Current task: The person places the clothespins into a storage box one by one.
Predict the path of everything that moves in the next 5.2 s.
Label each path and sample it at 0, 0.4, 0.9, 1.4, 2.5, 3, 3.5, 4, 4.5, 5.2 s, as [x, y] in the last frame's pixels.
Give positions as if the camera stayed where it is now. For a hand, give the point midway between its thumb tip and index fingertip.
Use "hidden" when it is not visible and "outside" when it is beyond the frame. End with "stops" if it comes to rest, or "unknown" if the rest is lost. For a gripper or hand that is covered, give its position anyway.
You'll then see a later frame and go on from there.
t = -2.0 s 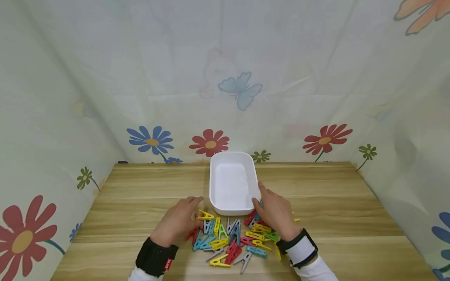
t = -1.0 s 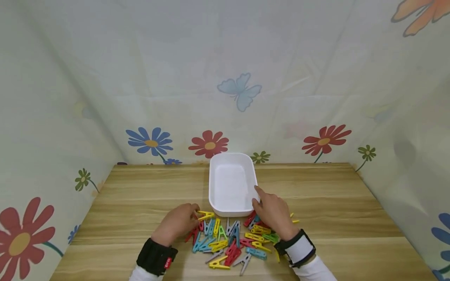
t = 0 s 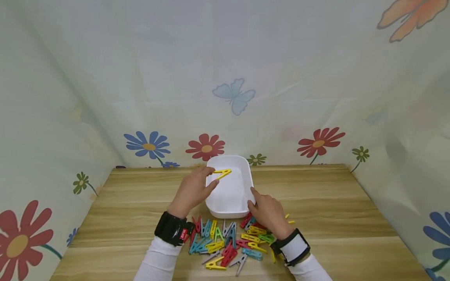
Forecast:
yellow clothespin: [223, 173] [228, 171] [231, 193] stops
red clothespin: hidden hidden hidden hidden hidden hidden [190, 241] [194, 213] [214, 179] [224, 175]
left hand: [220, 176] [227, 174] [225, 178] [213, 204] [199, 247] [198, 242] [199, 235] [201, 209] [220, 179] [228, 175]

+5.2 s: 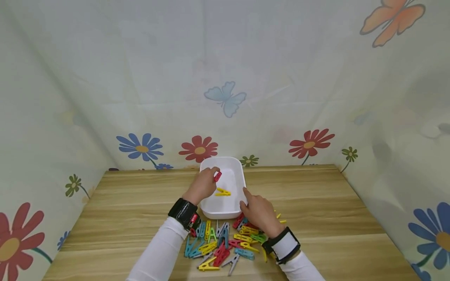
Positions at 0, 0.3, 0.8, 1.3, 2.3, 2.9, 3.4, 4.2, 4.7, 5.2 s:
light blue clothespin: [189, 247] [189, 247] [189, 247] [189, 247] [189, 251] [189, 252] [180, 212] [212, 176] [218, 192] [218, 192]
left hand: [221, 176] [223, 173] [216, 180] [206, 216] [197, 252] [193, 250] [187, 213] [215, 178] [221, 176] [220, 179]

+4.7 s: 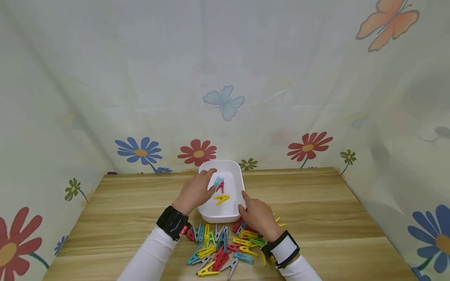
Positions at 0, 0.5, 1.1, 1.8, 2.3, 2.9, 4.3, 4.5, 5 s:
light blue clothespin: [201, 233] [201, 233] [201, 233] [201, 233] [200, 237] hidden [213, 184] [213, 182] [215, 190]
left hand: [220, 179] [219, 183] [213, 215] [212, 253] [207, 256] [207, 255] [218, 190] [221, 184] [215, 180]

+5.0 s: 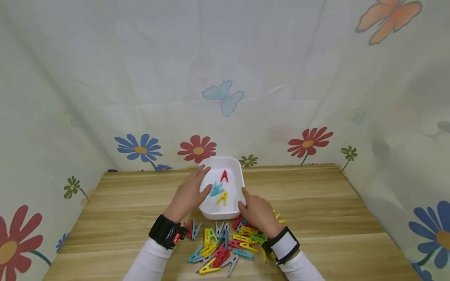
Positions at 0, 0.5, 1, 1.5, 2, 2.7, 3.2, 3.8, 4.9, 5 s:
yellow clothespin: hidden hidden hidden hidden [272, 221] [272, 223] [268, 205] [239, 178] [229, 188] [229, 188]
gray clothespin: hidden hidden hidden hidden [263, 225] [263, 225] [260, 210] [238, 186] [231, 207] [231, 207]
left hand: [215, 177] [207, 186] stops
right hand: [243, 194] [243, 193] [245, 191] [263, 202] [272, 219] [273, 221] [268, 204] [242, 177] [236, 175] [241, 180]

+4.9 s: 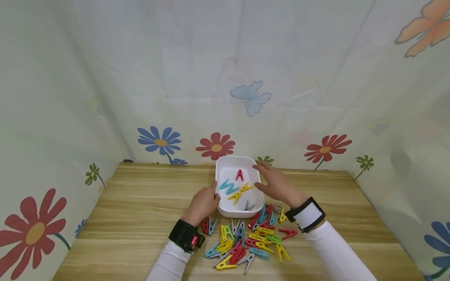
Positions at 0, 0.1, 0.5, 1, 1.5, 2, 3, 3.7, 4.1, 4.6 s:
yellow clothespin: [282, 252] [282, 252] [282, 252] [282, 252] [280, 245] [279, 215] [245, 169] [238, 186] stops
right hand: [256, 175] [261, 180] [274, 214] [276, 243] [280, 239] [278, 213] [246, 168] [245, 179] [258, 203] [268, 222]

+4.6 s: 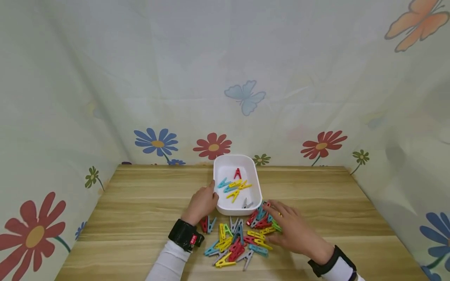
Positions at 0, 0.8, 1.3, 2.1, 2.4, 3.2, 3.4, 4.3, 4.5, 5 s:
yellow clothespin: [268, 230] [268, 234] [268, 234] [265, 222] [264, 211] [243, 171] [237, 168] [239, 182] stops
right hand: [265, 220] [268, 232] [271, 232] [269, 221] [267, 213] [247, 175] [241, 172] [248, 168] [261, 171] [278, 202]

